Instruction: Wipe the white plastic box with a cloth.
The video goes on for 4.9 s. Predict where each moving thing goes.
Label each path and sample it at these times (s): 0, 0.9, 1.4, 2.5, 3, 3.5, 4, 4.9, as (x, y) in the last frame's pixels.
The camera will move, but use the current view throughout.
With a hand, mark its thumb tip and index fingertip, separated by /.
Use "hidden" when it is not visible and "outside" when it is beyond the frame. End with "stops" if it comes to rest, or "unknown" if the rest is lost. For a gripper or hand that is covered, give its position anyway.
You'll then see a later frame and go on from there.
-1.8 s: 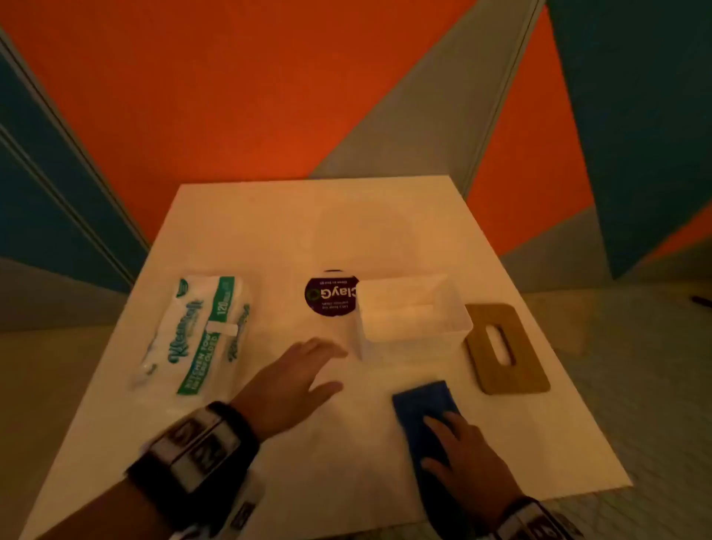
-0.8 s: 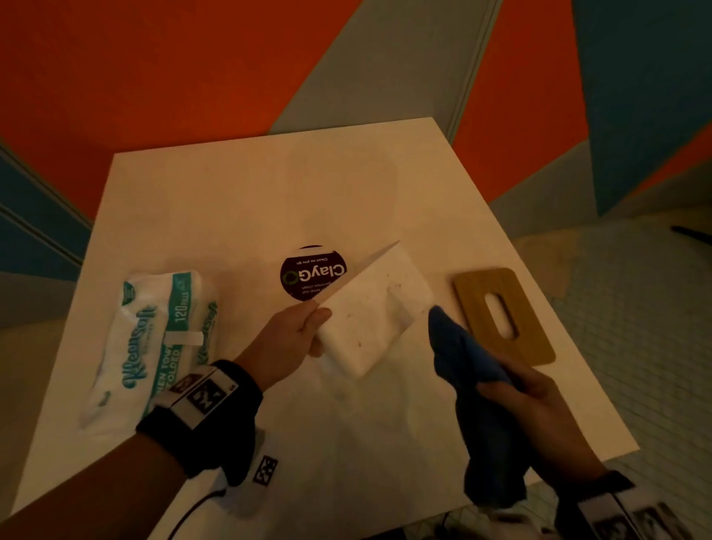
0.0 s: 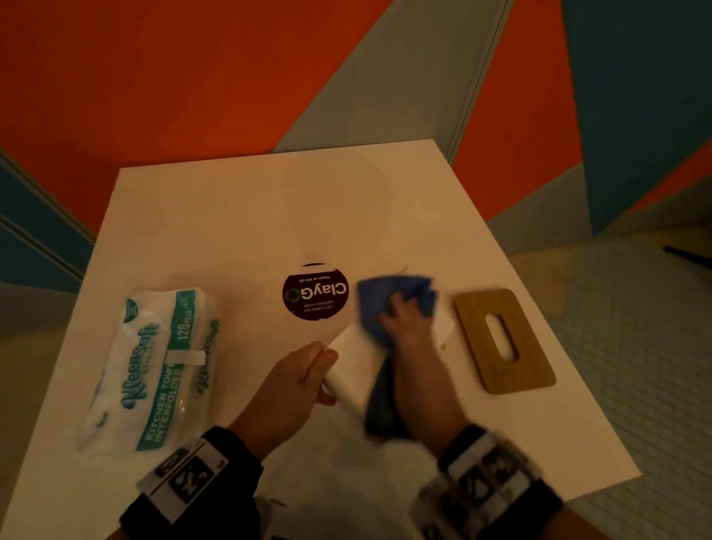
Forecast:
white plastic box: (376, 351) (427, 336) (437, 364) (459, 363) (457, 376) (448, 377) stops
blue cloth: (392, 334) (464, 315) (493, 364) (495, 364) (484, 347) (461, 348) (489, 400) (478, 355)
left hand: (333, 344)/(341, 365) (361, 333)/(373, 355) (368, 360)/(380, 381) (454, 345)/(468, 338) (441, 355)/(460, 341) (431, 361)/(444, 341) (414, 371)/(428, 364) (425, 359)/(441, 343)
right hand: (388, 348)/(372, 311) (461, 332)/(442, 299) (495, 332)/(485, 312) (482, 403)/(479, 351) (481, 303)/(461, 282) (453, 310)/(437, 285) (491, 468)/(466, 395) (482, 349)/(468, 315)

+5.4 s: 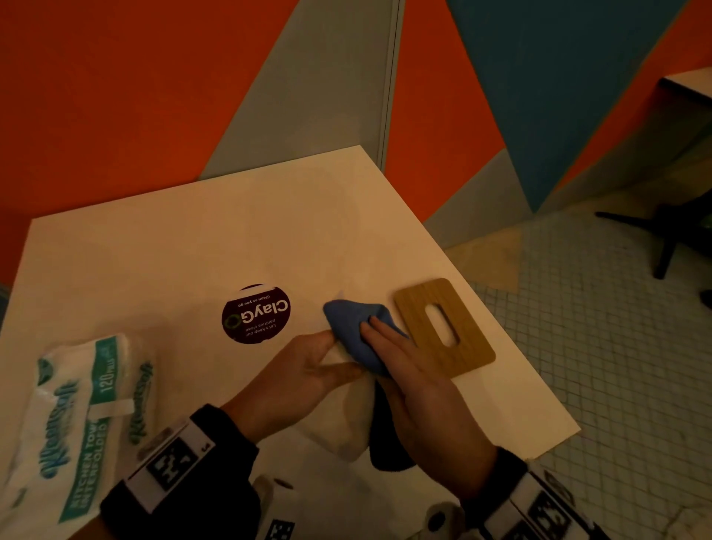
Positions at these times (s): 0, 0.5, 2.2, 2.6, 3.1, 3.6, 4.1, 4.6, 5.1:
white plastic box: (347, 395) (343, 412) (330, 395) (323, 399) (334, 393) (329, 380) (332, 391) (343, 396) (331, 391)
blue cloth: (369, 356) (362, 366) (359, 378) (373, 367) (386, 342) (379, 389) (413, 391) (398, 338) (374, 335)
left hand: (368, 355)/(380, 333) (351, 379)/(363, 353) (334, 417)/(345, 374) (315, 420)/(338, 392) (321, 421)/(341, 393) (321, 413)/(332, 383) (317, 386)/(340, 344) (346, 380)/(365, 351) (326, 378)/(346, 342)
right hand: (372, 376)/(356, 315) (373, 392)/(349, 360) (362, 372)/(330, 332) (365, 347)/(340, 321) (380, 321)/(361, 300) (373, 402)/(361, 358) (410, 352)/(399, 336) (398, 375)/(380, 339) (383, 375)/(359, 340)

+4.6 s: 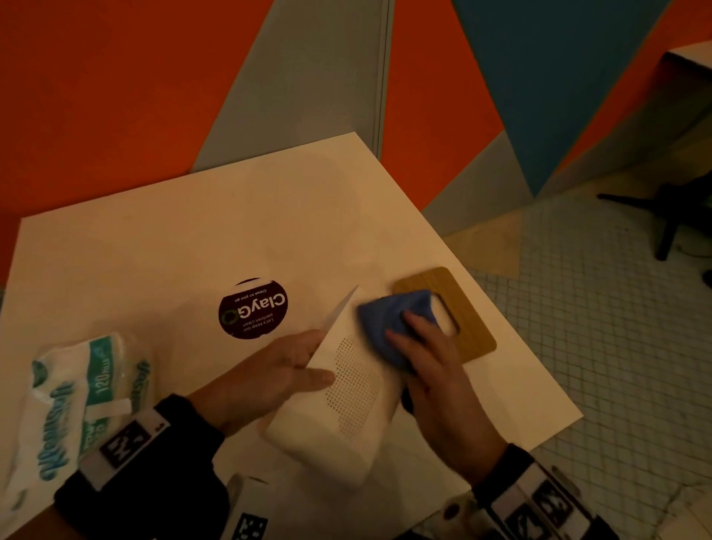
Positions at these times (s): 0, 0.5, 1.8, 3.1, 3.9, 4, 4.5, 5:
white plastic box: (339, 392) (327, 387) (324, 384) (284, 405) (303, 341) (303, 343) (321, 331) (315, 340)
blue cloth: (395, 332) (369, 331) (355, 350) (285, 361) (351, 392) (353, 405) (339, 374) (302, 285)
left hand: (341, 376)/(361, 345) (321, 375)/(342, 337) (349, 337)/(358, 342) (298, 386)/(311, 357) (295, 360)/(298, 360) (283, 357)/(294, 347) (330, 359)/(330, 317) (310, 369)/(314, 334)
right hand: (395, 370)/(376, 333) (381, 370)/(355, 335) (365, 369)/(345, 324) (312, 383)/(283, 349) (372, 361)/(357, 319) (364, 384)/(339, 352) (329, 441)/(311, 393) (330, 320)/(306, 291)

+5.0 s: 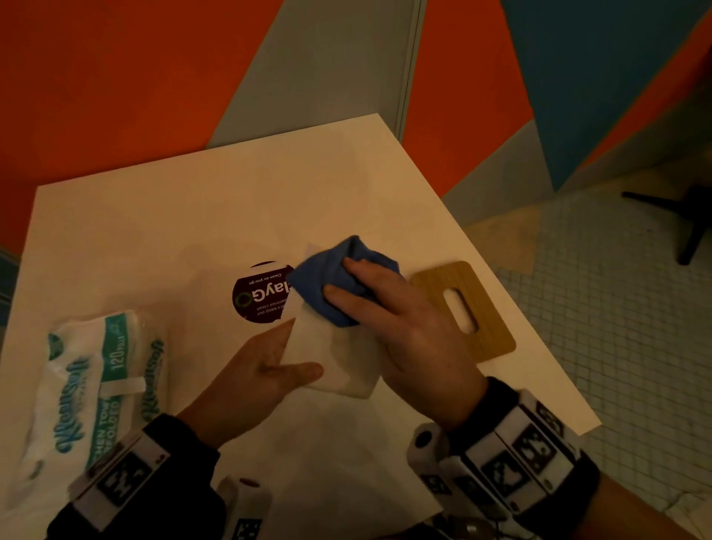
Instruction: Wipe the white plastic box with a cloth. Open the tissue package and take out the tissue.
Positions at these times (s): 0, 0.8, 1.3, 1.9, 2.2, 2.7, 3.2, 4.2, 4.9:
white plastic box: (339, 334) (326, 338) (323, 325) (326, 350) (301, 330) (345, 328) (354, 336) (358, 342) (361, 339)
blue cloth: (339, 281) (365, 358) (346, 344) (412, 350) (428, 399) (431, 412) stops
left hand: (333, 364)/(338, 328) (334, 358)/(342, 346) (312, 384)/(314, 365) (310, 429)/(319, 407) (283, 399)/(286, 399) (258, 377)/(289, 386) (263, 394)/(290, 396) (272, 404)/(300, 404) (291, 386)/(311, 370)
right hand: (357, 314)/(332, 282) (370, 408)/(342, 359) (363, 390)/(328, 350) (414, 311)/(391, 285) (435, 420)/(414, 365) (436, 351)/(433, 333) (413, 339)/(415, 315) stops

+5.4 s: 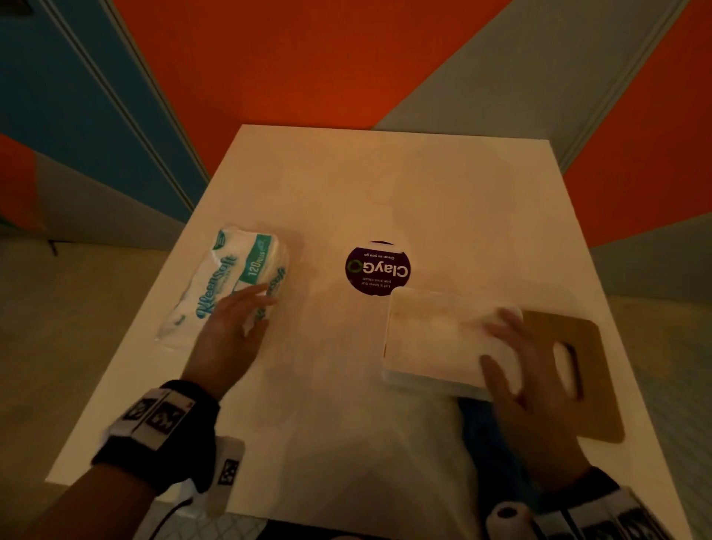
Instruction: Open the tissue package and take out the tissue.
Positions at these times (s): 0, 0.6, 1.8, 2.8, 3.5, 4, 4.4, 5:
Kleensoft plastic tissue package: (228, 289) (221, 285) (187, 282) (183, 287) (179, 286) (195, 286) stops
stack of white tissues: hidden hidden (238, 308) (238, 308) (238, 308) (248, 292) stops
left hand: (267, 321)/(274, 302) (248, 316)/(249, 310) (193, 269)/(208, 271) (118, 274)/(140, 282) (137, 295)/(136, 275) (217, 274)/(213, 248) (215, 279)/(216, 254) (225, 262)/(226, 257)
right hand: (481, 357)/(476, 321) (254, 293)/(250, 301) (209, 256)/(220, 261) (198, 219)/(208, 228) (215, 253)/(217, 256) (211, 338)/(211, 319) (211, 339)/(213, 322) (211, 333)/(212, 320)

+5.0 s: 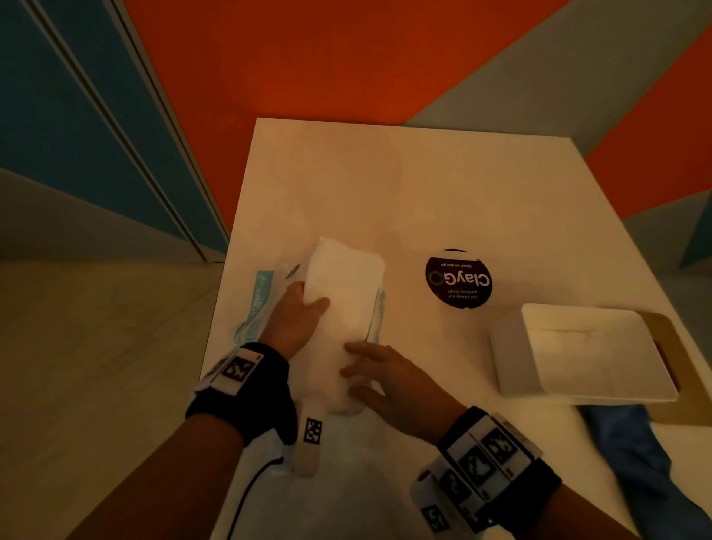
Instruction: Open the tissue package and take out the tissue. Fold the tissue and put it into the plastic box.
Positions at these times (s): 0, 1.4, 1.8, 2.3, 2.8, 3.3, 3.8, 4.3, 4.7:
stack of white tissues: (339, 317) (311, 306) (270, 237) (369, 317) (539, 343) (582, 354) (560, 356) (545, 361) (555, 360)
left hand: (327, 293)/(316, 284) (313, 305)/(290, 250) (269, 246)/(281, 207) (312, 304)/(328, 278) (500, 314)/(491, 274) (573, 342)/(579, 313) (545, 341)/(554, 311) (527, 360)/(547, 314) (552, 352)/(556, 310)
right hand: (347, 382)/(335, 364) (323, 316)/(345, 264) (377, 328)/(346, 275) (434, 358)/(432, 306) (634, 353)/(639, 322) (664, 358)/(633, 332) (631, 350)/(607, 339) (609, 362)/(599, 353) (650, 383)/(636, 373)

